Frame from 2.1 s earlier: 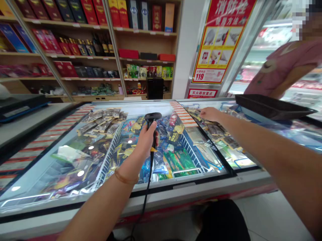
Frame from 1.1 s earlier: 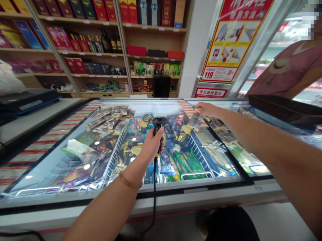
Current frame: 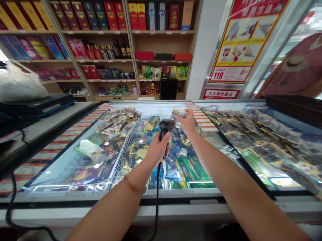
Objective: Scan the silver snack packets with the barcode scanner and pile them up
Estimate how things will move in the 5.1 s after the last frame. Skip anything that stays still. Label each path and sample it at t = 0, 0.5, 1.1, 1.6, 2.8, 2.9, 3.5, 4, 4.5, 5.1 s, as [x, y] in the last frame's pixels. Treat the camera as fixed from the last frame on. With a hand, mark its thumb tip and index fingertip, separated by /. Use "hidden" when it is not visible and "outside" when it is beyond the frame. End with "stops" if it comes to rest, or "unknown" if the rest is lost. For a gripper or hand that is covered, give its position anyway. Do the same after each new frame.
black barcode scanner: [166, 131] [171, 131] [173, 133] [139, 122] [164, 125] [165, 126] [161, 130] [161, 130] [165, 131] [172, 133]
silver snack packet: [179, 116] [178, 116] [178, 116] [170, 116] hidden hidden hidden hidden hidden hidden
silver snack packet: hidden hidden hidden hidden [217, 114] [217, 114] [209, 113] [175, 124] [176, 121] [178, 117]
left hand: [173, 131]/[167, 137] [178, 134]/[170, 140] [180, 136]/[172, 142] [146, 119]/[143, 127] [172, 123]/[166, 131] [173, 125]/[167, 133] [168, 130]/[162, 137] [169, 130]/[163, 136] [172, 133]/[165, 139] [179, 138]/[169, 143]
right hand: [174, 116]/[180, 111] [176, 115]/[176, 118] [178, 113]/[177, 116] [168, 116]/[169, 114] [216, 116]/[214, 114] [220, 118]/[220, 114] [209, 118]/[211, 119] [172, 118]/[178, 120] unknown

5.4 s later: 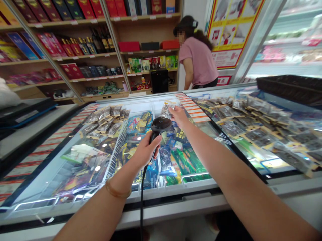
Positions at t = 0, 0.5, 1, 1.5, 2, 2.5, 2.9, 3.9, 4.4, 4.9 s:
black barcode scanner: [158, 130] [128, 125] [29, 151] [98, 131] [154, 125] [146, 126] [148, 126] [155, 129] [162, 132] [155, 131]
silver snack packet: [168, 111] [167, 112] [97, 131] hidden hidden hidden hidden hidden hidden hidden
silver snack packet: hidden hidden hidden hidden [222, 114] [180, 116] [171, 120] [174, 113] [176, 110] [149, 116]
left hand: [165, 135]/[158, 141] [135, 121]/[134, 131] [39, 142]/[46, 152] [103, 125]/[106, 136] [161, 124]/[156, 132] [154, 125]/[151, 132] [156, 124]/[152, 132] [162, 131]/[157, 139] [168, 137]/[162, 143] [162, 131]/[157, 139]
right hand: [166, 106]/[167, 107] [163, 112]/[164, 110] [95, 128]/[98, 125] [147, 120]/[147, 118] [223, 121]/[221, 113] [183, 118]/[183, 118] [170, 111]/[178, 111] unknown

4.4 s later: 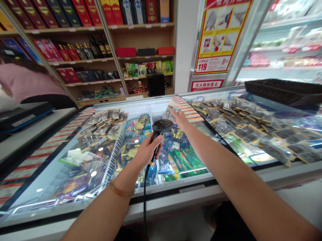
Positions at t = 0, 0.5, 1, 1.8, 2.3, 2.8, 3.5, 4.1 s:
black barcode scanner: [159, 131] [153, 130] [73, 137] [125, 126] [153, 127] [150, 127] [156, 127] [158, 130]
silver snack packet: [172, 112] [147, 118] [117, 125] hidden hidden hidden hidden hidden
silver snack packet: hidden hidden hidden hidden [218, 121] [194, 107] [165, 110] [164, 112]
left hand: [165, 135]/[160, 141] [159, 130]/[155, 138] [82, 129]/[85, 139] [131, 119]/[131, 129] [159, 127]/[155, 136] [157, 127]/[152, 135] [160, 129]/[156, 139] [163, 131]/[158, 139]

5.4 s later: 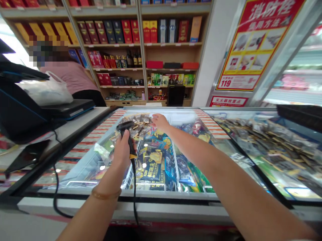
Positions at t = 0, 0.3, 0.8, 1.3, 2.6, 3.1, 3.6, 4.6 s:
black barcode scanner: [126, 132] [162, 129] [185, 134] [181, 133] [187, 137] [194, 140] [189, 137] [118, 131]
silver snack packet: hidden hidden [260, 133] [202, 129] [196, 124] [197, 123] [197, 124] hidden
left hand: [130, 128]/[130, 137] [167, 125]/[165, 134] [192, 136]/[185, 142] [188, 134]/[182, 140] [194, 138]/[186, 145] [201, 143]/[192, 149] [196, 139]/[188, 145] [121, 125]/[123, 133]

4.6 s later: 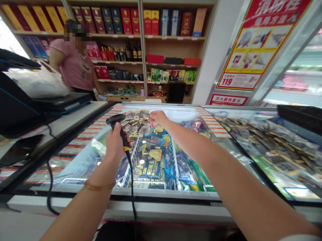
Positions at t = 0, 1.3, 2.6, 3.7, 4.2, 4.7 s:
black barcode scanner: [117, 127] [182, 133] [197, 137] [178, 126] [118, 130] [148, 129]
silver snack packet: hidden [196, 129] [198, 121] [197, 122] [142, 113] hidden
left hand: [120, 120]/[122, 129] [189, 130]/[183, 137] [204, 142]/[195, 146] [184, 124]/[178, 132] [122, 125]/[123, 134] [152, 125]/[150, 134]

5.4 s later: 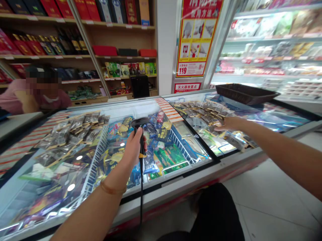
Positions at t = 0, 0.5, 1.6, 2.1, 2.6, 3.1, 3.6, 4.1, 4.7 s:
black barcode scanner: [139, 129] [136, 130] [141, 130] [142, 130] [134, 129] [58, 141] [41, 146] [120, 124] [128, 128]
silver snack packet: [217, 125] [202, 121] [142, 113] [144, 113] [148, 114] [102, 112] [87, 123] hidden hidden
left hand: [144, 126]/[142, 134] [142, 127]/[140, 136] [148, 132]/[144, 137] [147, 132]/[144, 138] [140, 127]/[138, 135] [65, 134]/[70, 145] [48, 139]/[56, 149] [123, 119]/[125, 127] [134, 127]/[132, 135]

